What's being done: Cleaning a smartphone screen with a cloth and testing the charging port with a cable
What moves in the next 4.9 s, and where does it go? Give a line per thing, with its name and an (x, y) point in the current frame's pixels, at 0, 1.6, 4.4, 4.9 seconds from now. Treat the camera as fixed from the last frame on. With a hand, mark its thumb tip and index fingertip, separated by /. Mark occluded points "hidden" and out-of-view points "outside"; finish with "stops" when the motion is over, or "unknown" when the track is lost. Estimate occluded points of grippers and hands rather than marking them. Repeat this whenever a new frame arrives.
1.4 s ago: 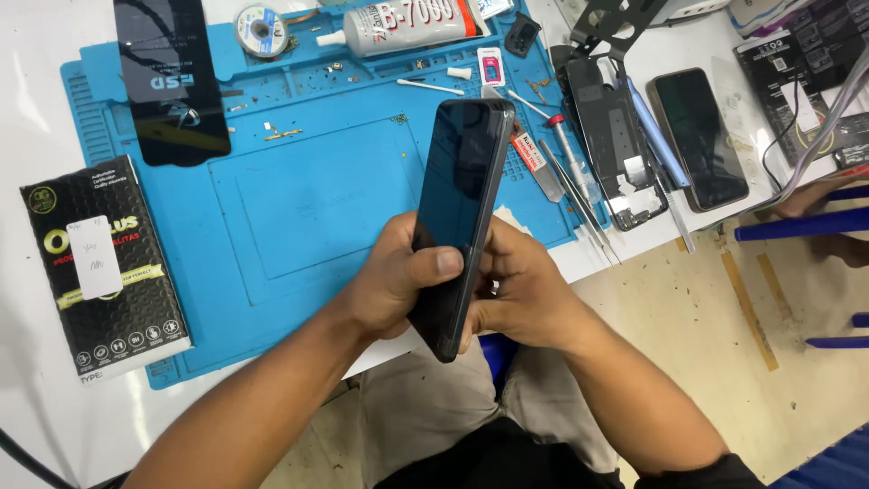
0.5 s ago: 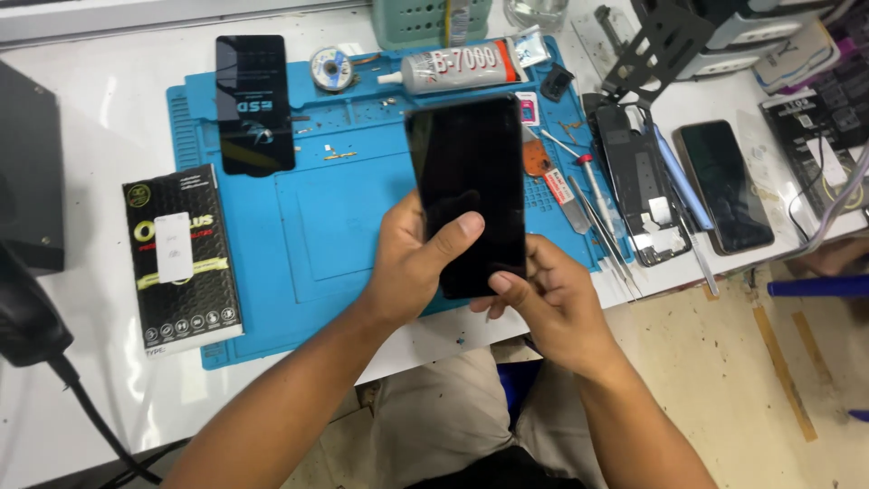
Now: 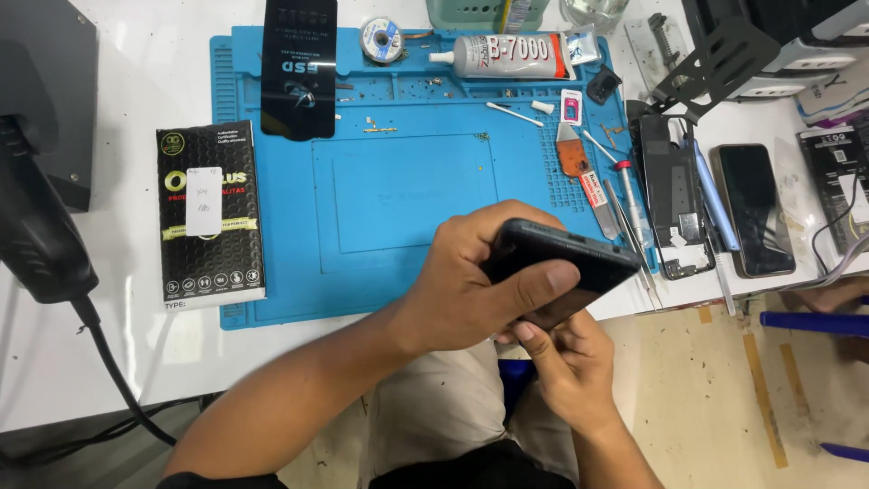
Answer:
black smartphone: (559, 272) (534, 257) (470, 275) (479, 259)
left hand: (562, 271)/(564, 255) (581, 265)/(551, 232) (522, 299)/(524, 262) (530, 281)/(526, 247)
right hand: (525, 327)/(522, 318) (678, 334)/(671, 310) (739, 258)/(740, 239) (596, 237)/(577, 209)

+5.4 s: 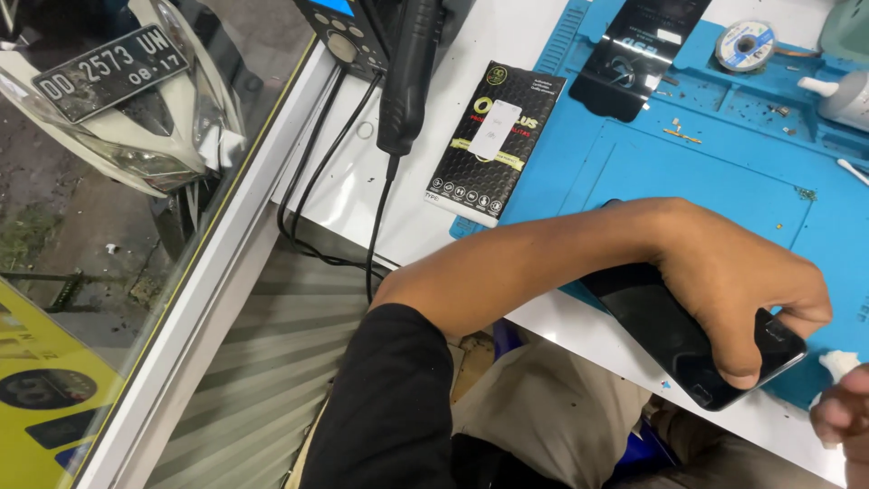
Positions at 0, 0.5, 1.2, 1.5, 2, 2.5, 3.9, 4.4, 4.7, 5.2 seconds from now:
black smartphone: (690, 310) (676, 314) (661, 320) (658, 323) (657, 323) (649, 311) (702, 338) (711, 342) (720, 348) (761, 363)
left hand: (739, 375)/(756, 335) (725, 383)/(739, 341) (720, 397)/(723, 345) (721, 401)/(723, 348) (717, 396)/(716, 342) (727, 376)/(716, 335) (799, 401)/(780, 367) (820, 408)/(798, 380) (834, 417)/(814, 393) outside

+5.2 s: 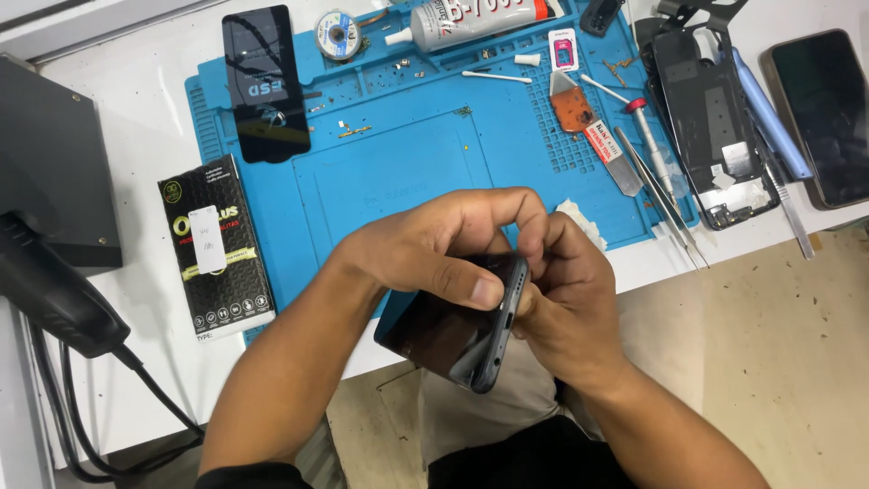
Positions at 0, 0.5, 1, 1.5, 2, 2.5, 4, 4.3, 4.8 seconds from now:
black smartphone: (451, 315) (456, 294) (462, 287) (440, 305) (487, 271) (561, 198) (485, 172) (480, 164) (505, 173)
left hand: (494, 297)/(523, 261) (485, 255)/(519, 234) (507, 253)/(518, 217) (515, 309)/(519, 250) (531, 253)/(506, 197) (489, 138)/(495, 120) (424, 125)/(531, 123) (424, 124)/(525, 121) (468, 139)/(541, 142)
right hand: (509, 291)/(537, 270) (511, 274)/(526, 263) (566, 241)/(529, 267) (508, 277)/(514, 313) (553, 261)/(540, 288) (641, 245)/(623, 270) (591, 274)/(583, 254) (556, 246)/(575, 206) (560, 218)/(559, 203)

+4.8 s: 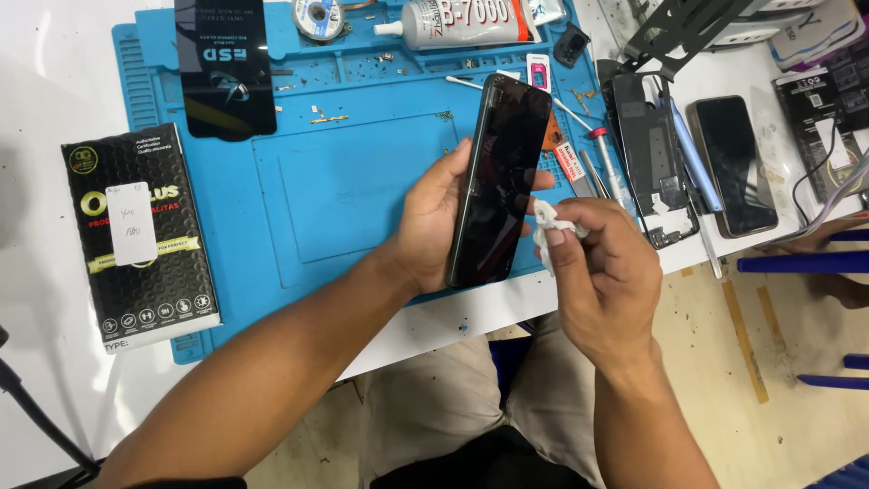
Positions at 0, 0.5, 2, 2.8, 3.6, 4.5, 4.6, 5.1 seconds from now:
black smartphone: (500, 181) (502, 192) (511, 197) (516, 195) (510, 201) (506, 212) stops
crumpled white cloth: (553, 227) (530, 196) (548, 203) (559, 198) (543, 210) (530, 173) (529, 184) (544, 178)
left hand: (467, 142)/(537, 154) (477, 144)/(536, 180) (490, 159)/(540, 173) (506, 149)/(550, 180) (495, 158)/(547, 186) (498, 163)/(538, 208) stops
right hand: (558, 228)/(556, 213) (542, 195)/(538, 175) (545, 204)/(545, 171) (564, 206)/(557, 181) (536, 212)/(558, 191) (519, 165)/(522, 161) (517, 173)/(519, 171) (523, 163)/(529, 163)

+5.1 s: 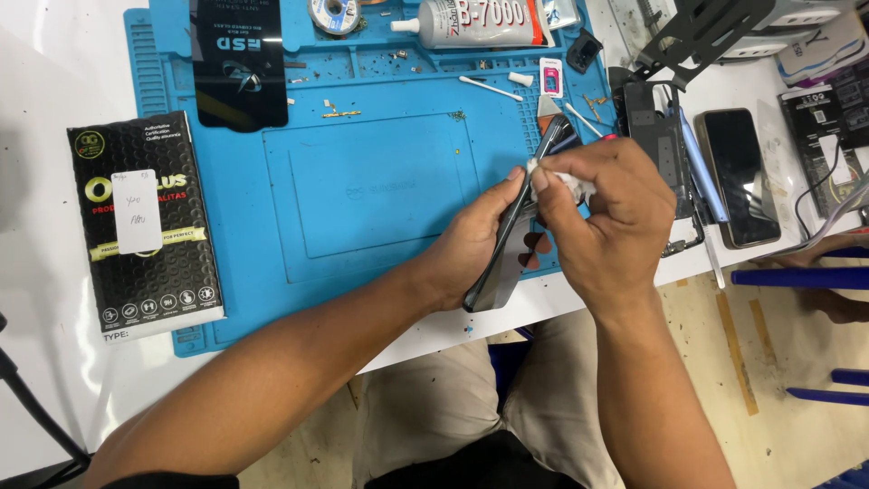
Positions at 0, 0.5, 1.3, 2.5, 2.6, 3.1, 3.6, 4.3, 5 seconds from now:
crumpled white cloth: (561, 181) (552, 198) (576, 170) (574, 171) (567, 169) (557, 194) (550, 198) (542, 156) (533, 136)
left hand: (517, 169)/(554, 209) (514, 176)/(544, 205) (525, 170)/(565, 198) (521, 175)/(560, 204) (519, 175)/(557, 208) (527, 176)/(551, 218) (521, 172)/(545, 209) (519, 167)/(545, 203) (519, 137)/(555, 185)
right hand: (540, 165)/(547, 166) (535, 183)/(539, 177) (563, 157)/(565, 153) (572, 167)/(569, 156) (564, 164)/(563, 153) (553, 188)/(547, 179) (543, 193)/(539, 182) (530, 143)/(526, 137) (523, 133)/(522, 127)

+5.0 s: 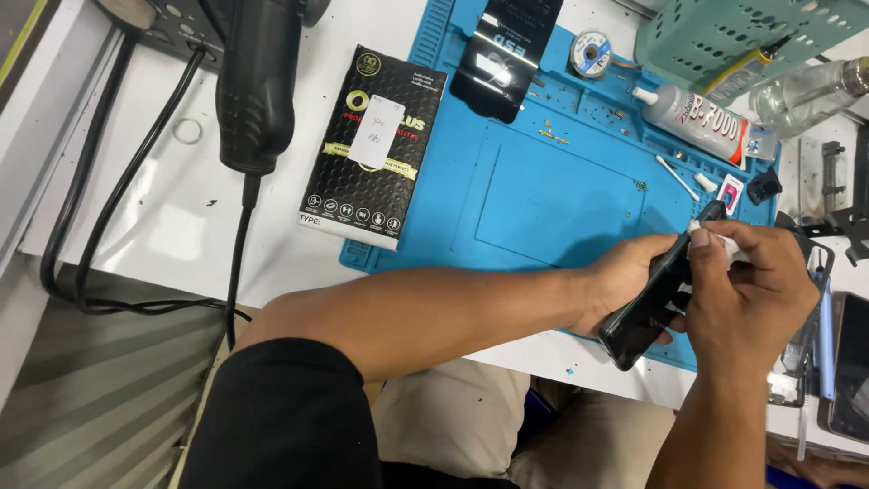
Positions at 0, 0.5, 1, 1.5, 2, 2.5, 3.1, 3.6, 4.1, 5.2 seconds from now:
crumpled white cloth: (714, 238) (702, 254) (700, 258) (729, 255) (756, 279) (756, 267) (738, 270) (716, 259) (719, 237) (713, 273)
left hand: (685, 232)/(698, 288) (683, 237)/(700, 287) (673, 237)/(688, 288) (676, 243)/(704, 295) (685, 251)/(713, 295) (688, 256)/(714, 301) (681, 252)/(698, 304) (685, 245)/(702, 297) (682, 234)/(701, 290) (671, 248)/(688, 291)
right hand: (705, 231)/(708, 226) (695, 242)/(696, 239) (692, 244)/(692, 245) (717, 242)/(717, 239) (753, 272)/(751, 267) (755, 260)/(755, 252) (731, 262)/(730, 252) (713, 252)/(713, 245) (714, 230)/(713, 222) (709, 261)/(708, 254)

